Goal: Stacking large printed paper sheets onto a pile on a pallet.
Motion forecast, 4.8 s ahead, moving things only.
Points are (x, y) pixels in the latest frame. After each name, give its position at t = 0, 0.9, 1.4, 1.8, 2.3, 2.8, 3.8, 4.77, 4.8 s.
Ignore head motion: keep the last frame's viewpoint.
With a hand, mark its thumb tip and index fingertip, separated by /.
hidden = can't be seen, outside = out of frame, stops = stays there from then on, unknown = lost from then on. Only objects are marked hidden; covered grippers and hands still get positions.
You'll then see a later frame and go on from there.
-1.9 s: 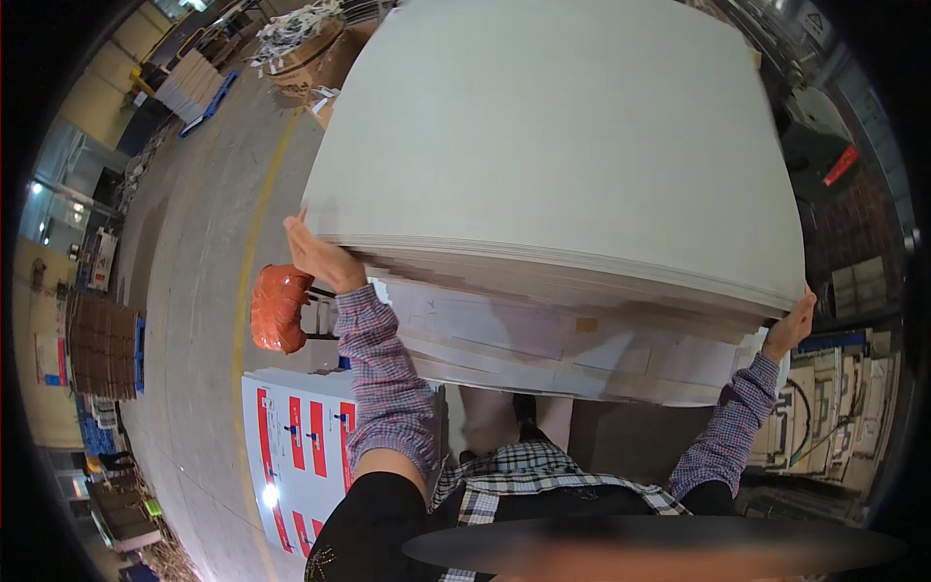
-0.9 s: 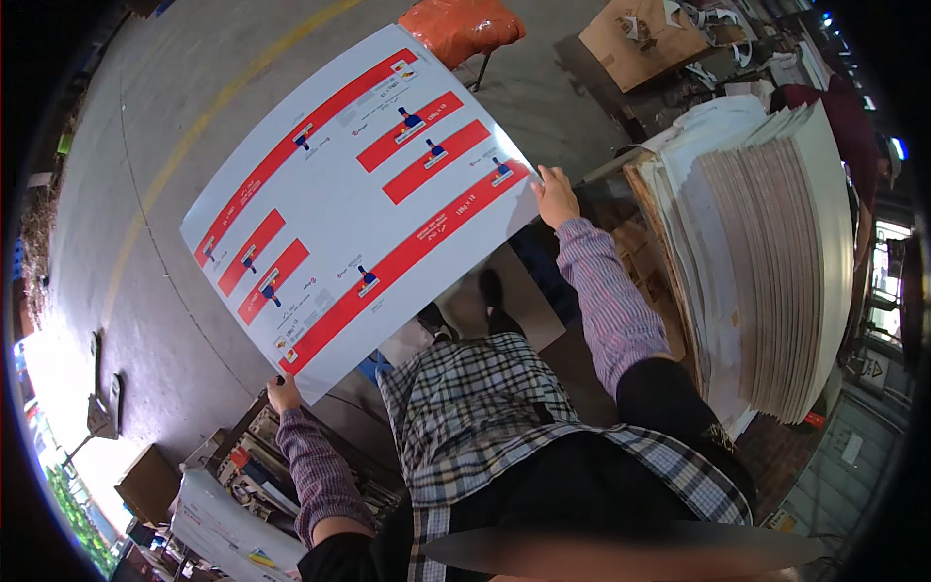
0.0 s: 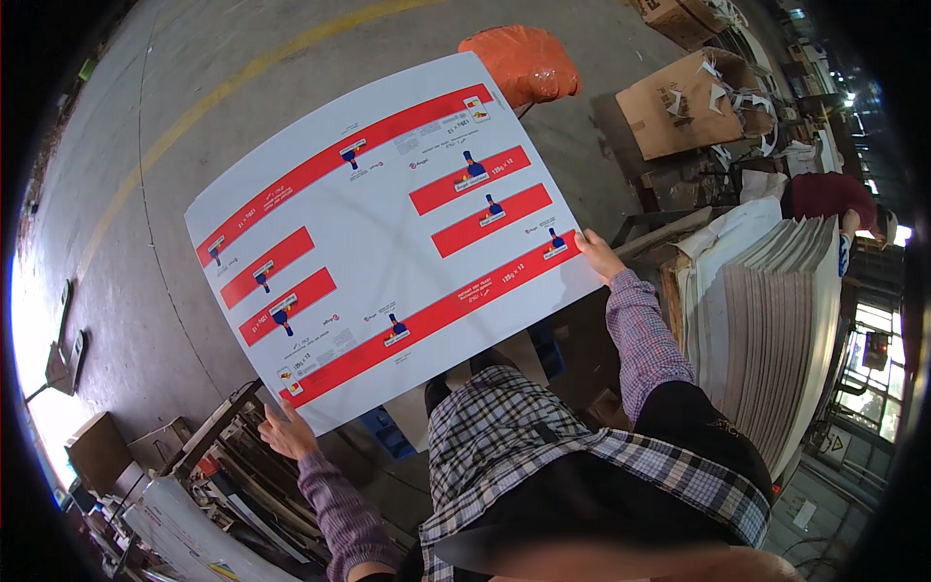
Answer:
batch of red-and-white printed sheets: (375, 240) (369, 262) (360, 303) (365, 326) (353, 349) (365, 337) (362, 284) (399, 309) (398, 307)
left hand: (283, 401)/(268, 409) (381, 385)/(377, 377) (297, 306)/(267, 291) (309, 318)/(273, 291) (219, 376)/(242, 368) (290, 425)/(303, 424) (223, 371)/(212, 372) (336, 292)/(332, 298) (332, 286)/(328, 293)
right hand: (576, 231)/(568, 240) (516, 304)/(484, 288) (493, 239)/(475, 194) (483, 254)/(479, 216) (490, 270)/(460, 212) (581, 389)/(538, 367) (364, 181)/(373, 163) (464, 229)/(480, 213) (459, 224)/(476, 208)

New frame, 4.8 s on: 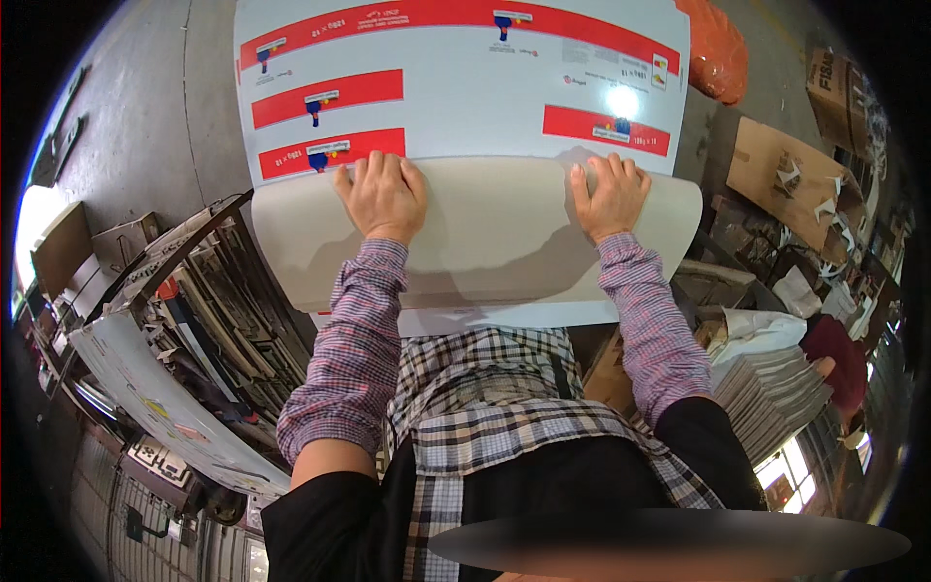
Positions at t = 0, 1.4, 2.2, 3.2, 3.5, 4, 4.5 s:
batch of red-and-white printed sheets: (487, 233) (501, 219) (531, 264) (747, 517) (741, 470) (743, 490) (748, 477)
left hand: (410, 158)/(400, 162) (247, 188)/(231, 175) (224, 180)/(221, 172) (854, 459)/(864, 450) (816, 390)/(824, 377) (811, 398)/(811, 385) (546, 170)/(532, 164)
right hand: (575, 167)/(597, 161) (707, 181)/(716, 174) (689, 269)/(681, 270) (663, 563)/(663, 556) (670, 504)/(659, 501) (640, 521)/(639, 512) (596, 434)/(588, 429)

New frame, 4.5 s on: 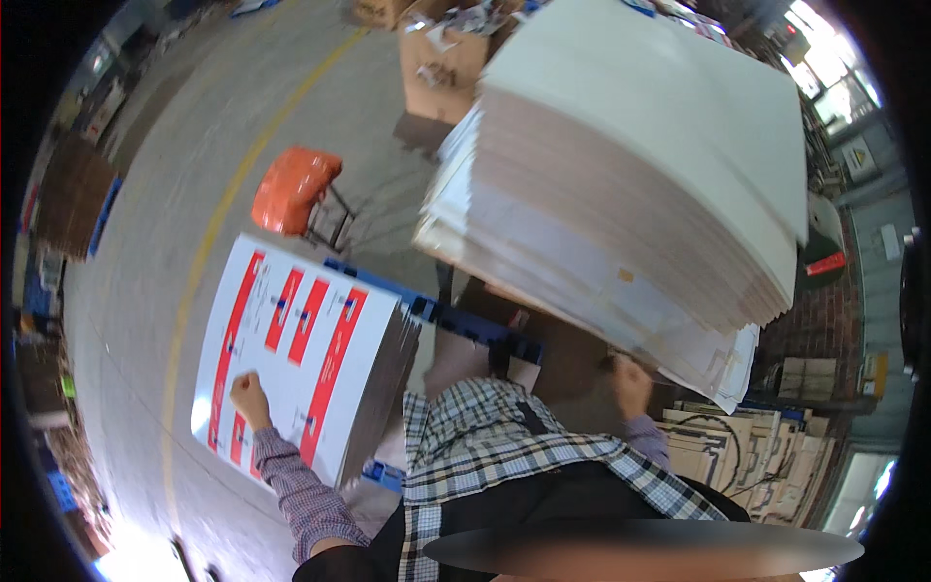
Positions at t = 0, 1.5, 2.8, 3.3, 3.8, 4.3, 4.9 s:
batch of red-and-white printed sheets: (288, 371) (294, 354) (291, 355) (278, 381) (278, 372) (263, 384) (252, 407)
left hand: (255, 372)/(257, 375) (333, 484)/(331, 489) (314, 499)/(306, 500) (353, 468)/(342, 461) (324, 491)/(312, 502) (364, 446)/(339, 436) (329, 461)/(325, 457)
right hand: (622, 360)/(621, 366) (408, 282)/(414, 271) (392, 274)/(414, 282) (401, 280)/(415, 278) (402, 282)/(420, 270) (369, 275)/(369, 271) (382, 344)/(355, 354)

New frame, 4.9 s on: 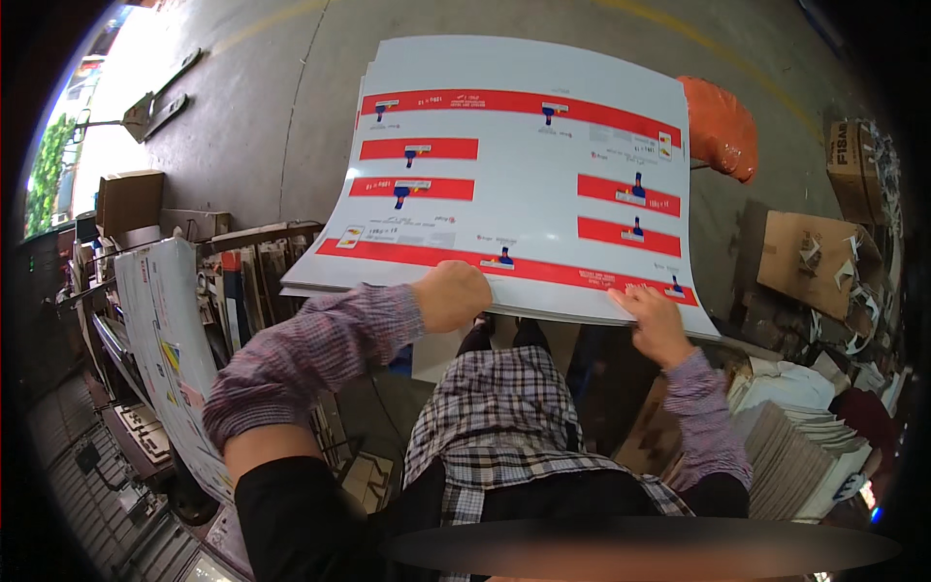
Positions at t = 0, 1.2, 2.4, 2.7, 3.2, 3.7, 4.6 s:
batch of red-and-white printed sheets: (524, 189) (520, 225) (518, 217) (511, 222) (513, 234) (525, 317) (511, 294)
left hand: (466, 306)/(467, 297) (373, 205)/(353, 210) (374, 319)/(373, 298) (370, 264)/(371, 263) (488, 113)/(473, 125) (470, 227)/(461, 228) (364, 207)/(341, 197)
right hand: (641, 321)/(618, 288) (621, 233)/(639, 194) (551, 101)/(569, 106) (569, 124)/(575, 116) (563, 274)/(573, 223) (605, 262)/(622, 271) (682, 264)/(693, 259)

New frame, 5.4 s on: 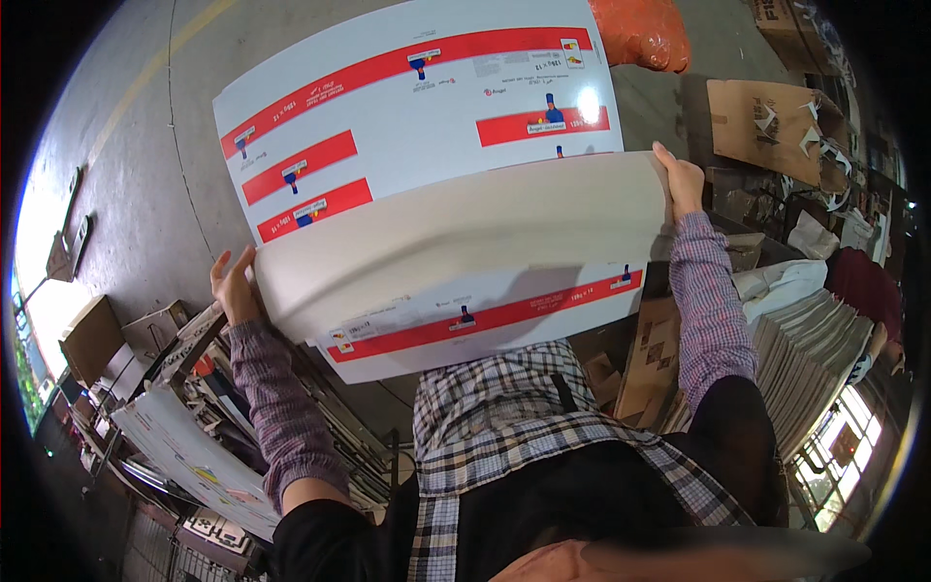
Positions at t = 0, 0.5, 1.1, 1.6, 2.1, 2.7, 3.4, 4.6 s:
batch of red-and-white printed sheets: (465, 240) (460, 94) (621, 395) (816, 354) (756, 305) (787, 340) (786, 308) hidden
batch of red-and-white printed sheets: (425, 145) (425, 145) (425, 145) (425, 145) (425, 145) (425, 145) (315, 126) (267, 148)
left hand: (247, 251)/(232, 251) (235, 203)/(234, 206) (402, 167)/(395, 130) unknown
right hand: (653, 149)/(657, 169) (647, 116)/(663, 126) (688, 408)/(677, 407) (751, 540)/(758, 531) (720, 408)/(708, 412) (704, 443)/(705, 439) (501, 177)/(504, 173) (453, 98)/(460, 102)

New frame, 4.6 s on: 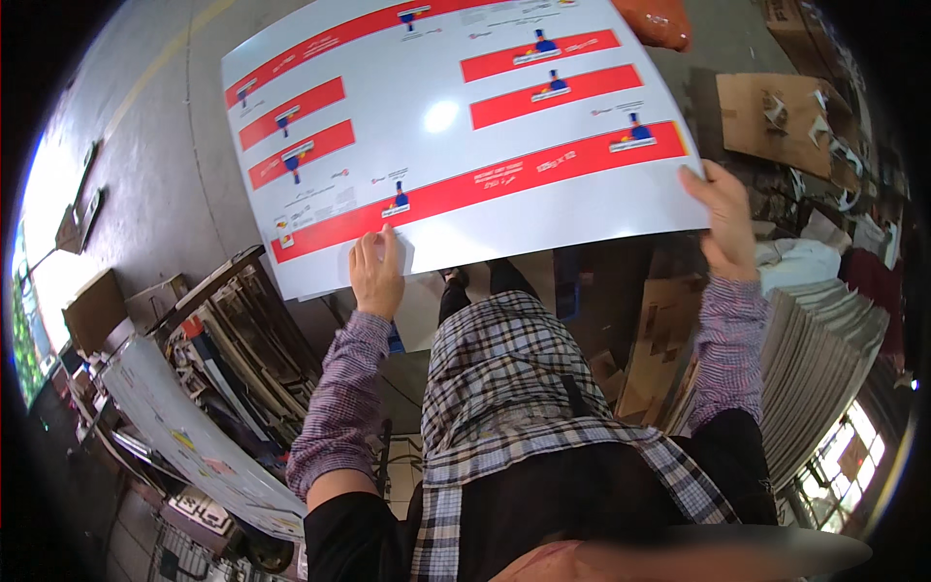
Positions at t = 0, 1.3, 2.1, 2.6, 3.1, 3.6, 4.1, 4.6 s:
batch of red-and-white printed sheets: (415, 124) (397, 161) (433, 150) (452, 198) (389, 177) (392, 132) (480, 269) (465, 246)
left hand: (395, 260)/(390, 229) (335, 167)/(289, 142) (323, 295)/(314, 299) (300, 282)/(311, 281) (288, 334)/(288, 321) (253, 57)/(248, 66) (383, 183)/(373, 184) (372, 183)/(367, 187)
right hand: (681, 172)/(671, 171) (563, 87)/(562, 58) (610, 258)/(570, 233) (471, 56)/(463, 36) (445, 30)/(464, 18) (486, 120)/(461, 72) (565, 157)/(590, 143) (563, 155)/(578, 145)

